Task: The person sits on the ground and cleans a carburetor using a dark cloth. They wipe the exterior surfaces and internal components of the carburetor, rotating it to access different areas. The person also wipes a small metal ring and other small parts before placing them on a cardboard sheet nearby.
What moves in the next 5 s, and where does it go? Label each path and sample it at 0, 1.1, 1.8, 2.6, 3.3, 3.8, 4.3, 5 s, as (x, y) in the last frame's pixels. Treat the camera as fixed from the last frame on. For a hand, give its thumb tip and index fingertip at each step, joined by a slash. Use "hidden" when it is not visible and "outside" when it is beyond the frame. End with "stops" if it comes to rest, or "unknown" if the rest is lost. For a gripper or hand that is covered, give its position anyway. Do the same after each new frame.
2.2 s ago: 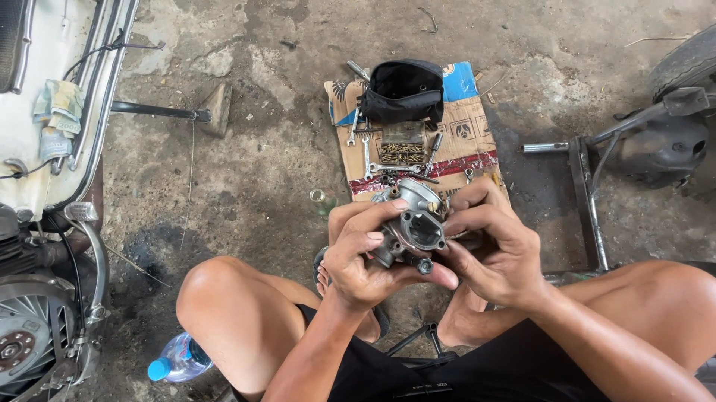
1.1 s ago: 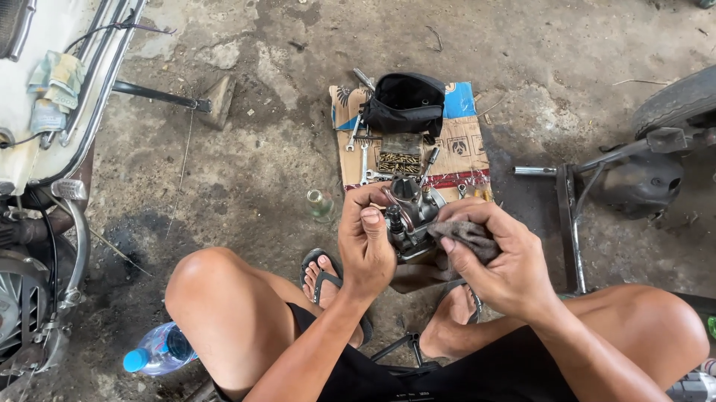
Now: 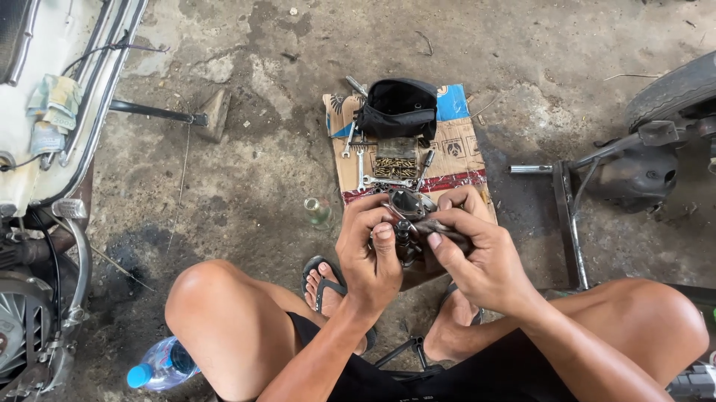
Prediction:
silver metal carburetor: (407, 223) (425, 217) (423, 228) (426, 223) (421, 223) (429, 226) (424, 222) (419, 216)
dark gray cloth: (441, 239) (458, 230) (467, 234) (458, 238) (459, 238) (464, 236) (455, 235) (453, 232)
left hand: (378, 226)/(395, 221) (409, 226)/(418, 216) (410, 229)/(412, 220) (414, 233)/(416, 223) (407, 229)/(409, 222) (424, 237)/(420, 223) (416, 233)/(414, 225) (410, 228)/(409, 219)
right hand: (435, 233)/(424, 227) (447, 228)/(437, 215) (448, 227)/(443, 219) (450, 224)/(439, 219) (449, 227)/(432, 222) (456, 224)/(444, 219) (439, 239)/(434, 223) (434, 227)/(434, 217)

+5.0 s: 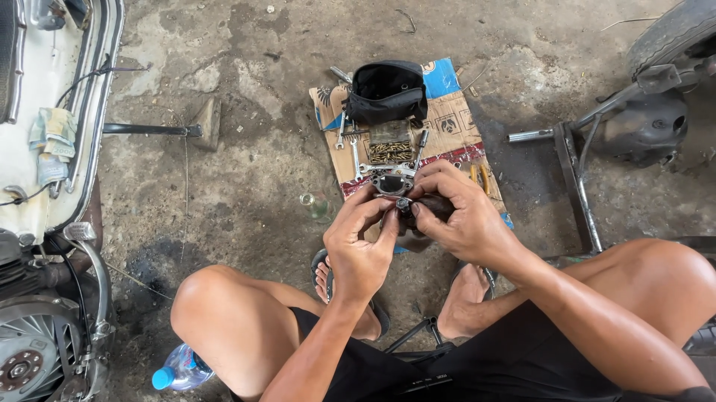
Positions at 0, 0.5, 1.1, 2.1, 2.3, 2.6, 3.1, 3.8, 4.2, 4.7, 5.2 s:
silver metal carburetor: (397, 198) (400, 199) (411, 208) (407, 208) (406, 207) (414, 200) (430, 211) (407, 192) (408, 183) (406, 168) (399, 170)
dark gray cloth: (433, 210) (435, 207) (451, 206) (442, 207) (441, 206) (442, 209) (461, 216) (438, 214) (429, 216) (419, 210) (403, 214)
left hand: (391, 210)/(387, 202) (393, 213)/(390, 202) (399, 218)/(397, 208) (390, 209)/(391, 207) (391, 213)/(393, 210) (395, 218)/(395, 218) (414, 244)/(410, 231) (393, 217)/(390, 217) (387, 213)/(381, 219) (376, 198)/(372, 199) (355, 204)/(358, 201)
right hand: (413, 207)/(413, 197) (419, 206)/(423, 185) (430, 201)/(431, 194) (427, 209)/(425, 194) (426, 206)/(422, 187) (415, 228)/(411, 162) (437, 242)/(426, 176) (417, 219)/(433, 184) (426, 210)/(437, 163) (424, 205)/(451, 160) (414, 217)/(446, 170)

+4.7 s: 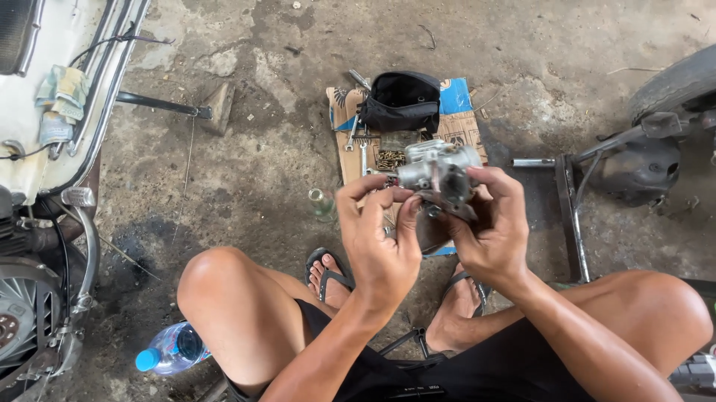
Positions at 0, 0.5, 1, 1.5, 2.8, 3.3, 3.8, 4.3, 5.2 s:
silver metal carburetor: (440, 172) (431, 174) (437, 178) (427, 179) (441, 184) (440, 224) (420, 213) (421, 201) (420, 206)
dark gray cloth: (447, 214) (430, 217) (440, 232) (427, 227) (456, 242) (478, 261) (525, 220) (439, 231) (472, 234)
left hand: (410, 197)/(405, 198) (390, 200)/(392, 198) (413, 198)/(399, 193) (388, 194)/(388, 206) (418, 205)/(397, 189) (442, 268)/(432, 173) (438, 254)/(402, 162) (412, 209)/(393, 166) (448, 229)/(387, 167)
right hand: (448, 211)/(483, 171) (434, 222)/(473, 180) (455, 210)/(474, 171) (441, 214)/(461, 167) (476, 206)/(472, 160) (491, 229)/(461, 199) (569, 213)/(579, 177) (440, 233)/(411, 221) (470, 229)/(465, 216)

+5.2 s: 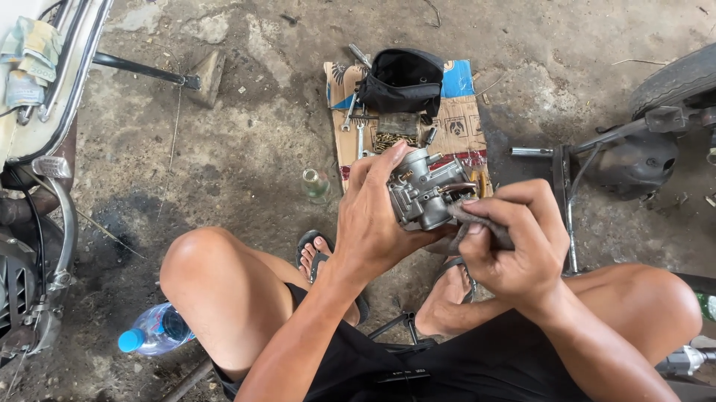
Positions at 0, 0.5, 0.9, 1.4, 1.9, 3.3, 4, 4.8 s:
silver metal carburetor: (427, 192) (427, 187) (431, 186) (438, 194) (439, 196) (445, 196) (449, 196) (441, 195)
dark gray cloth: (483, 223) (444, 231) (444, 207) (460, 234) (491, 239) (482, 205) (512, 228) (474, 232)
left hand: (454, 217)/(395, 148) (415, 201)/(398, 148) (423, 195)/(402, 153) (437, 204)/(412, 162) (465, 221)/(397, 170) (432, 205)/(444, 196) (446, 212)/(433, 206) (452, 225)/(425, 201)
right hand: (482, 219)/(476, 204) (434, 236)/(422, 232) (433, 232)/(423, 224) (441, 243)/(427, 240) (501, 255)/(495, 242) (448, 218)/(477, 198) (579, 201)/(557, 194) (494, 204)/(476, 197)

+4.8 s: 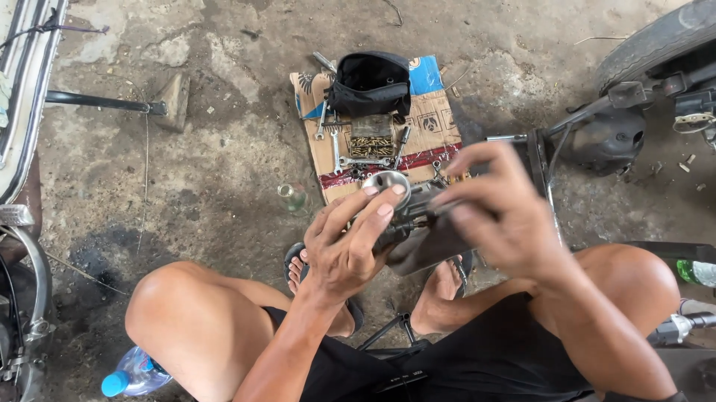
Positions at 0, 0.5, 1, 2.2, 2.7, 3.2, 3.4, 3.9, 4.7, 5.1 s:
silver metal carburetor: (401, 204) (417, 217) (415, 219) (419, 213) (421, 213) (415, 211) (413, 210) (414, 213) (429, 244) (417, 221)
dark gray cloth: (439, 237) (484, 200) (461, 210) (530, 182) (497, 203) (485, 228) (455, 222) (476, 234) (512, 225) (468, 224)
left hand: (416, 233)/(383, 213) (403, 227)/(408, 229) (415, 233)/(399, 222) (406, 228)/(400, 231) (412, 230)/(400, 230) (410, 227)/(396, 222) (401, 226)/(404, 219) (417, 225)/(391, 220) (430, 271)/(383, 241) (433, 234)/(405, 221)
right hand: (455, 207)/(437, 201) (495, 206)/(489, 186) (472, 217)/(449, 224) (630, 142)/(641, 127) (530, 187)/(534, 177) (497, 215)/(497, 206) (451, 216)/(449, 208) (476, 236)/(467, 237) (541, 217)/(535, 201) (450, 224)/(444, 217)

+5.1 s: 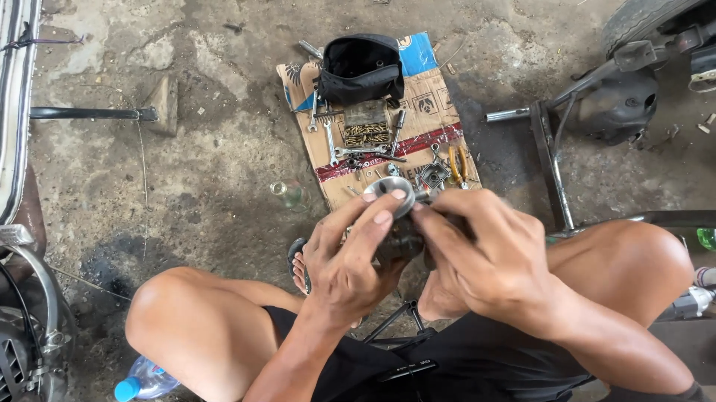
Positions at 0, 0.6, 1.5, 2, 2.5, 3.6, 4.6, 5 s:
silver metal carburetor: (396, 218) (396, 215) (404, 249) (396, 230) (395, 210) (405, 197) (415, 202) (395, 215)
dark gray cloth: (450, 218) (505, 213) (450, 217) (442, 199) (426, 183) (449, 198) hidden hidden
left hand: (416, 230)/(382, 220) (406, 227)/(363, 217) (275, 195)/(347, 195) (359, 197)/(385, 200) (364, 225)/(346, 191) (399, 239)/(384, 184) (377, 226)/(373, 175) (345, 201)/(360, 202)
right hand: (431, 219)/(424, 212) (575, 185)/(538, 141) (425, 244)/(421, 220) (410, 230)/(426, 170) (427, 202)/(423, 211) (431, 208)/(441, 188) (453, 195)/(447, 195) (421, 214)/(432, 208)

